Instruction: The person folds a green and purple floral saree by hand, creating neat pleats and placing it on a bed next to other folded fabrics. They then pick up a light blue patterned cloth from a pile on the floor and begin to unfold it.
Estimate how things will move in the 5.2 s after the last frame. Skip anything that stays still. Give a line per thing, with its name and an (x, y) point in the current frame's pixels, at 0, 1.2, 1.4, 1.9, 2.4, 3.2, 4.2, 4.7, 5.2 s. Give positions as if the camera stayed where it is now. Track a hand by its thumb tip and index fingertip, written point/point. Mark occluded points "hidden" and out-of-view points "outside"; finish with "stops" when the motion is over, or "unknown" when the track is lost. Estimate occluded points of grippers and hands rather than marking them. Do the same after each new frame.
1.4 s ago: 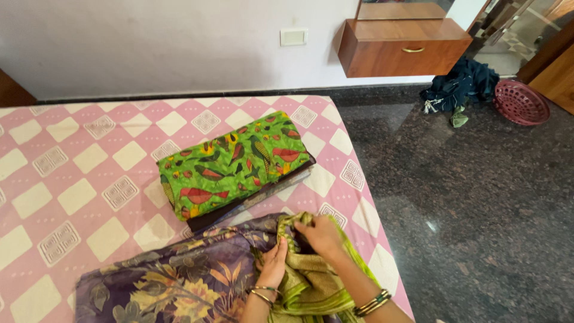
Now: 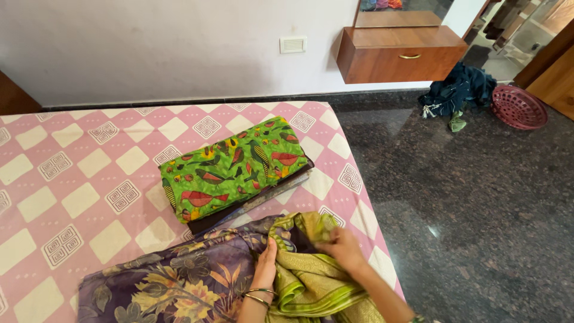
purple floral saree with green-gold border: (229, 283) (234, 283) (237, 283) (236, 282) (230, 284) (227, 285) (232, 280) (230, 289) (224, 271)
left hand: (271, 239)/(277, 240) (300, 238)/(303, 236) (294, 254)/(295, 253) (275, 246)/(278, 240) (310, 273)/(307, 261) (289, 257)/(289, 250) (317, 197)/(301, 195) (317, 228)/(311, 230) (317, 224)/(297, 221)
right hand: (318, 244)/(334, 243) (326, 257)/(329, 255) (317, 250)/(322, 249) (339, 243)/(335, 244) (321, 261)/(329, 254) (346, 255)/(345, 253) (377, 281)/(368, 280) (365, 225)/(360, 222) (317, 189)/(313, 186)

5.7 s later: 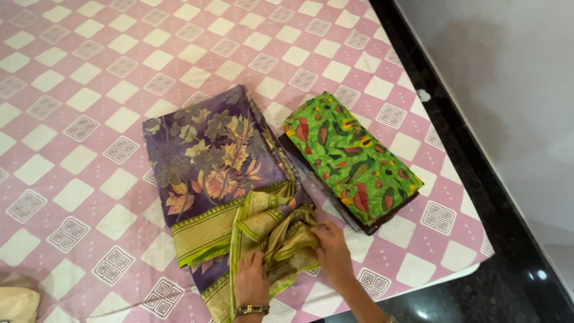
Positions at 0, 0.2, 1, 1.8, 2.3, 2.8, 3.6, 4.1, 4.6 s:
purple floral saree with green-gold border: (231, 196) (228, 194) (230, 197) (232, 193) (236, 196) (236, 195) (239, 197) (244, 198) (240, 194)
left hand: (263, 270)/(261, 255) (273, 269)/(274, 254) (300, 269)/(302, 265) (281, 254)/(282, 247) (286, 245)/(279, 243) (287, 244)/(279, 246) (260, 230)/(257, 235) (281, 238)/(273, 238) (290, 244)/(284, 244)
right hand: (321, 246)/(315, 232) (318, 233)/(311, 222) (338, 264)/(332, 251) (329, 230)/(330, 224) (323, 236)/(330, 235) (310, 229)/(311, 229) (315, 255)/(311, 254) (298, 254)/(293, 248) (329, 249)/(335, 240)

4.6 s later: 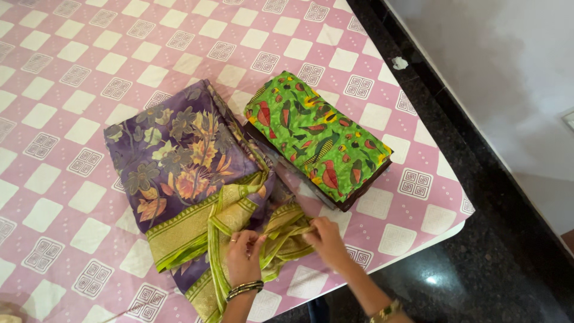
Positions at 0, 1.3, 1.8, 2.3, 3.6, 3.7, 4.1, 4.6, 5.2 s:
left hand: (263, 238)/(257, 239) (262, 237)/(256, 240) (267, 247)/(258, 242) (263, 270)/(261, 264) (293, 227)/(290, 226) (298, 229)/(293, 228) (278, 262)/(262, 241) (263, 264)/(263, 260) (269, 270)/(265, 258)
right hand: (307, 237)/(312, 227) (339, 256)/(345, 255) (293, 202)/(290, 202) (320, 208)/(325, 205) (311, 213)/(307, 203) (314, 220)/(311, 213) (334, 233)/(324, 223) (331, 228)/(323, 222) (324, 229)/(304, 227)

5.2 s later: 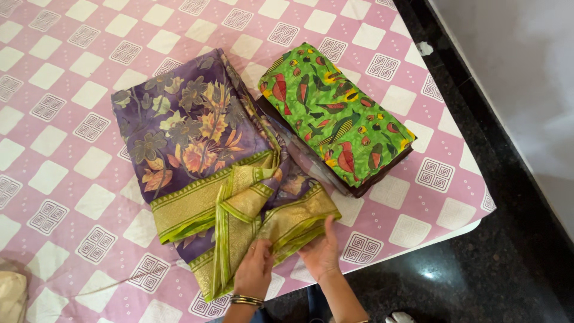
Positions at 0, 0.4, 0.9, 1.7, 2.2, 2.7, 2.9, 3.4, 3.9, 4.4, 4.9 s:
left hand: (271, 256)/(268, 243) (273, 225)/(271, 222) (263, 232)/(263, 227) (260, 244)/(260, 232) (257, 266)/(264, 257) (245, 249)/(220, 240) (245, 240)/(227, 233) (257, 245)/(243, 217) (262, 252)/(277, 226) (284, 249)/(280, 225) (297, 211)/(280, 209)
right hand: (331, 219)/(310, 214) (307, 222)/(315, 211) (286, 250)/(284, 233) (295, 235)/(289, 227) (331, 231)/(329, 222) (324, 227)/(314, 211) (328, 236)/(323, 224) (290, 216)/(273, 222) (288, 220)/(293, 210) (315, 213)/(327, 196) (322, 213)/(325, 202)

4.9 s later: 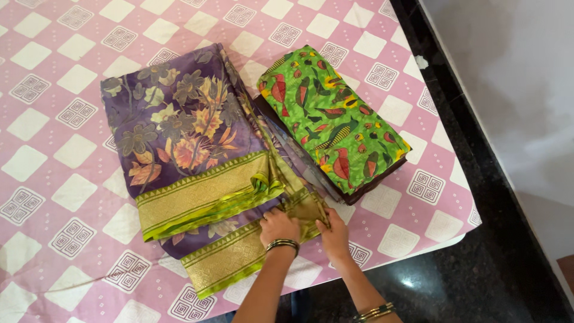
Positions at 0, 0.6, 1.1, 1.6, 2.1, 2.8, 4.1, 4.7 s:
purple floral saree with green-gold border: (206, 170) (215, 164) (211, 167) (206, 168) (202, 173) (200, 183) (217, 202) (214, 228)
left hand: (294, 218)/(276, 215) (317, 204)/(310, 205) (230, 250)/(231, 245) (216, 248)/(212, 242) (184, 265)/(158, 260) (135, 227)/(138, 245) (186, 307)/(173, 314) (184, 322)/(174, 322)
right hand: (318, 221)/(322, 211) (319, 218)/(322, 210) (295, 237)/(288, 220) (285, 237)/(286, 213) (284, 222)/(288, 226) (262, 208)/(286, 209) (299, 251)/(315, 230) (283, 287)/(288, 269)

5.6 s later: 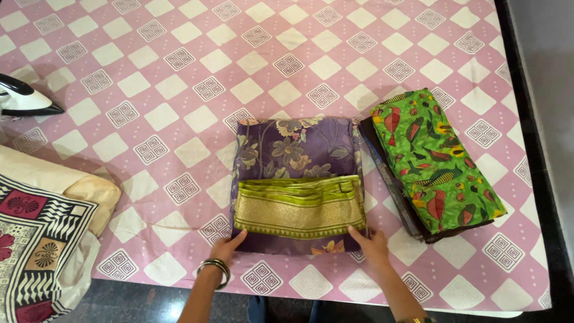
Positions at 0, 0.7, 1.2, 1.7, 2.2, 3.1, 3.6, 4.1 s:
purple floral saree with green-gold border: (298, 187) (299, 185) (296, 186) (301, 232) (297, 204) (298, 191) (301, 187) (311, 214)
left hand: (246, 230)/(244, 242) (252, 233)/(233, 229) (242, 239)/(237, 240) (237, 263)/(239, 262) (230, 189)/(227, 189) (253, 177)/(248, 170) (264, 173)/(267, 142) (255, 216)/(269, 194)
right hand: (351, 228)/(366, 226) (354, 226)/(360, 235) (355, 233)/(353, 238) (368, 276)/(369, 272) (365, 200)/(376, 191) (352, 192)/(360, 183) (343, 179)/(342, 145) (364, 234)/(359, 205)

